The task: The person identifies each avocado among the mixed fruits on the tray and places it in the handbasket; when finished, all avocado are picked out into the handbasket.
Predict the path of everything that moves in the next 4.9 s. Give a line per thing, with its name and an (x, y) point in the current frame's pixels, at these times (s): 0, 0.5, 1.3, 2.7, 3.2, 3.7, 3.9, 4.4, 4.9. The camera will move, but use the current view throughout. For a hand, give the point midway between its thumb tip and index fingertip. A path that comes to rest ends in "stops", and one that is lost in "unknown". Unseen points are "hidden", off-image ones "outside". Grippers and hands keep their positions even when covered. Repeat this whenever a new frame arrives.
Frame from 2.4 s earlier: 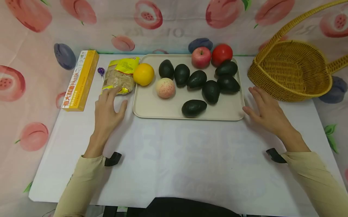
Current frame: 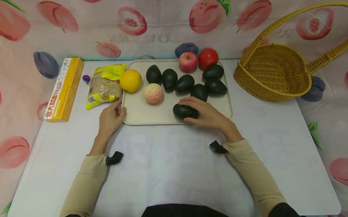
dark green avocado: (186, 112) (209, 93) (230, 82) (263, 70) (262, 70) (258, 70) (256, 71) (254, 72) (253, 72)
right hand: (183, 113) (208, 93) (230, 81) (266, 68) (265, 67) (261, 66) (257, 67) (255, 68) (254, 68)

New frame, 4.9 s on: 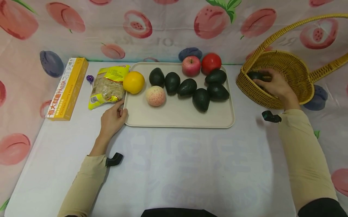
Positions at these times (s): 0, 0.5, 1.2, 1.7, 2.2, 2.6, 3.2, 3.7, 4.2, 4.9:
dark green avocado: (218, 93) (218, 93) (218, 93) (218, 93) (218, 93) (218, 93) (219, 91) (219, 91) (222, 89) (235, 82)
right hand: (257, 74) (260, 73) (262, 76) (246, 87) (229, 88) (225, 90) (222, 92) (221, 92) (225, 89) (239, 83)

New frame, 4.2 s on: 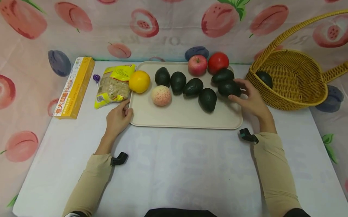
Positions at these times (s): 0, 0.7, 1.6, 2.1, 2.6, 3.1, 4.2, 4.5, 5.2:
dark green avocado: (229, 89) (244, 81) (263, 76) (275, 77) (283, 77) (285, 73) (275, 70) (274, 70) (271, 70)
right hand: (232, 89) (247, 83) (268, 78) (280, 78) (288, 79) (291, 73) (280, 70) unknown

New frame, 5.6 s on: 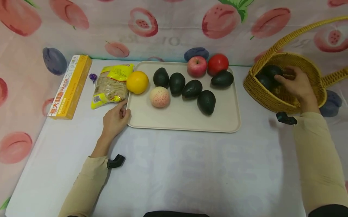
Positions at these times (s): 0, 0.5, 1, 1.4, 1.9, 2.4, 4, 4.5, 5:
dark green avocado: (206, 102) (206, 102) (206, 102) (206, 102) (206, 102) (206, 102) (207, 103) (217, 96) (231, 91)
right hand: (281, 71) (286, 73) (282, 84) (264, 91) (253, 96) (243, 98) (208, 99) (217, 94) (232, 87)

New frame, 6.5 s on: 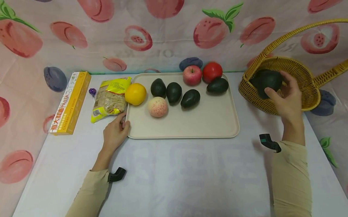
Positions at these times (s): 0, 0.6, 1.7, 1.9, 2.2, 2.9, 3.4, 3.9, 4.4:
dark green avocado: (269, 83) (282, 84) (278, 92) (277, 92) (275, 92) (275, 93) stops
right hand: (273, 81) (287, 82) (280, 86) (279, 86) (278, 87) (277, 87) (283, 83) (279, 84) (266, 85)

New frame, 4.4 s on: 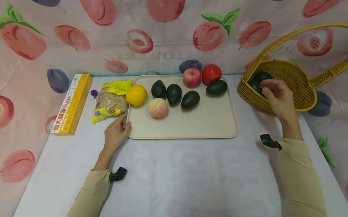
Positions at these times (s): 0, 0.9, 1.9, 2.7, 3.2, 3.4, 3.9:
right hand: (264, 87) (240, 90) (226, 87) (222, 88) (222, 89) (221, 90) (227, 89)

